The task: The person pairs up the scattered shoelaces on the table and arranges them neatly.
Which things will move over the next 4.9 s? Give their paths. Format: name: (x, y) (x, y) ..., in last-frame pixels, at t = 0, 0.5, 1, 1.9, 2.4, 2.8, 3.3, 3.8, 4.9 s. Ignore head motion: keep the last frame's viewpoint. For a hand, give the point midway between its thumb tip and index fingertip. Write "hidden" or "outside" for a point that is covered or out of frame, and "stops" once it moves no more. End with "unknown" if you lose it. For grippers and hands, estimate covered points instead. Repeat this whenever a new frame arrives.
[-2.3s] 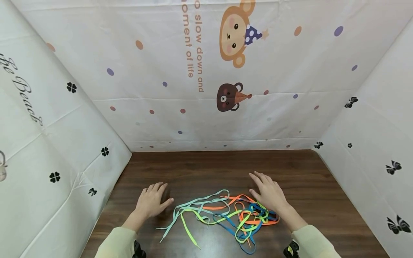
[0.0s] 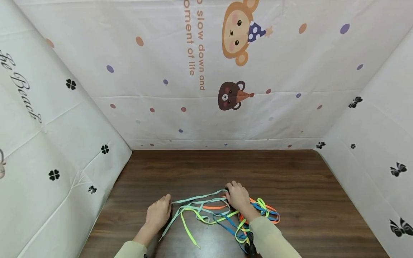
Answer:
mint green shoelace: (208, 195) (206, 198) (200, 192) (203, 177) (210, 172) (214, 168) (217, 167) (221, 169) (222, 170)
left hand: (169, 206) (165, 203) (158, 198) (151, 183) (155, 178) (154, 175) (151, 170) (155, 169) (162, 170)
right hand: (227, 192) (227, 194) (224, 191) (240, 177) (258, 169) (270, 165) (282, 164) (288, 165) (285, 172)

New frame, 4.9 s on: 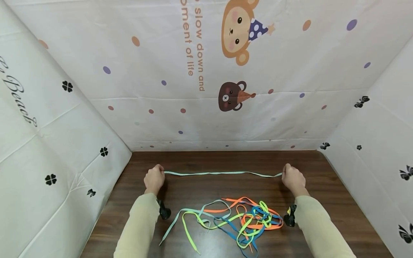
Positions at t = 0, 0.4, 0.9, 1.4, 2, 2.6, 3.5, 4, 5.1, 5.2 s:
left hand: (162, 173) (161, 178) (162, 179) (163, 180) (163, 183) (165, 196) (162, 229) (166, 238) (158, 230) (155, 228)
right hand: (288, 174) (291, 177) (288, 181) (288, 182) (287, 183) (278, 182) (247, 189) (233, 196) (211, 205) (209, 205)

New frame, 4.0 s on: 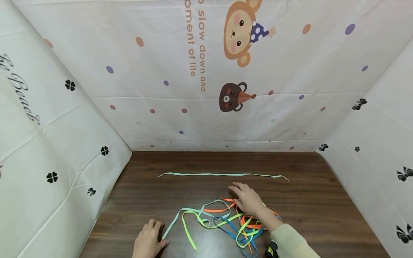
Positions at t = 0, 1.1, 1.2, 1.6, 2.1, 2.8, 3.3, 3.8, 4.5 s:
mint green shoelace: (209, 214) (206, 213) (205, 212) (198, 212) (197, 212) (193, 199) (191, 196) (193, 196) (204, 190)
left hand: (166, 237) (158, 230) (156, 227) (151, 220) (141, 217) (121, 219) (119, 215) (119, 212) (128, 200)
right hand: (233, 196) (211, 205) (209, 205) (203, 211) (211, 196) (235, 187) (249, 185) (264, 187) (280, 184)

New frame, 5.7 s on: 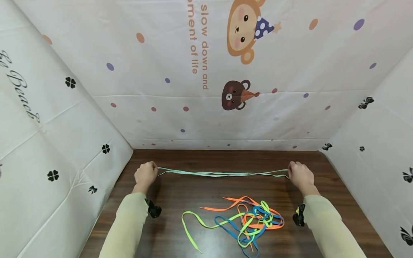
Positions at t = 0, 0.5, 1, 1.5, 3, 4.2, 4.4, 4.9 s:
orange shoelace: (251, 199) (251, 199) (251, 199) (251, 199) (251, 199) (251, 199) (251, 199) (233, 210)
left hand: (154, 170) (158, 169) (158, 177) (161, 180) (166, 180) (212, 207) (213, 212) (211, 213)
right hand: (293, 172) (291, 173) (290, 179) (289, 184) (287, 184) (257, 191) (251, 194) (241, 200)

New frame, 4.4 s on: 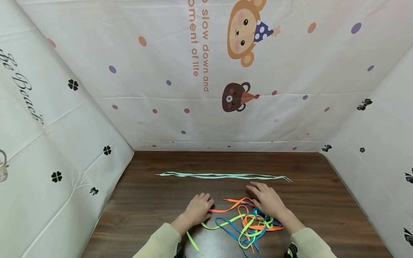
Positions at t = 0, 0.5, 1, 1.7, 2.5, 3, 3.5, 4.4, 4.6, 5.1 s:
orange shoelace: (248, 199) (232, 208) (225, 207) (224, 208) (227, 207) (224, 205) (221, 203) (216, 202) (215, 202) (211, 201)
left hand: (213, 213) (212, 214) (214, 208) (209, 209) (183, 206) (170, 205) (160, 204) (149, 202) (146, 201) (136, 202)
right hand: (252, 195) (242, 201) (230, 210) (230, 215) (243, 214) (254, 211) (261, 211) (272, 210) (275, 210) (284, 209)

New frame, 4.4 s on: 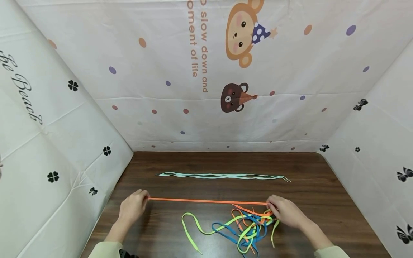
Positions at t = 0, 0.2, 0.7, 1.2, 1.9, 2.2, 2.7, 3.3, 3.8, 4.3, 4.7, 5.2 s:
orange shoelace: (214, 201) (213, 201) (210, 201) (211, 201) (217, 194) (218, 192) (220, 188) (221, 187) stops
left hand: (148, 202) (145, 201) (135, 202) (131, 203) (139, 196) (143, 194) (146, 192) (150, 189) (152, 190) stops
right hand: (270, 210) (273, 209) (282, 209) (291, 207) (294, 198) (295, 194) (295, 189) stops

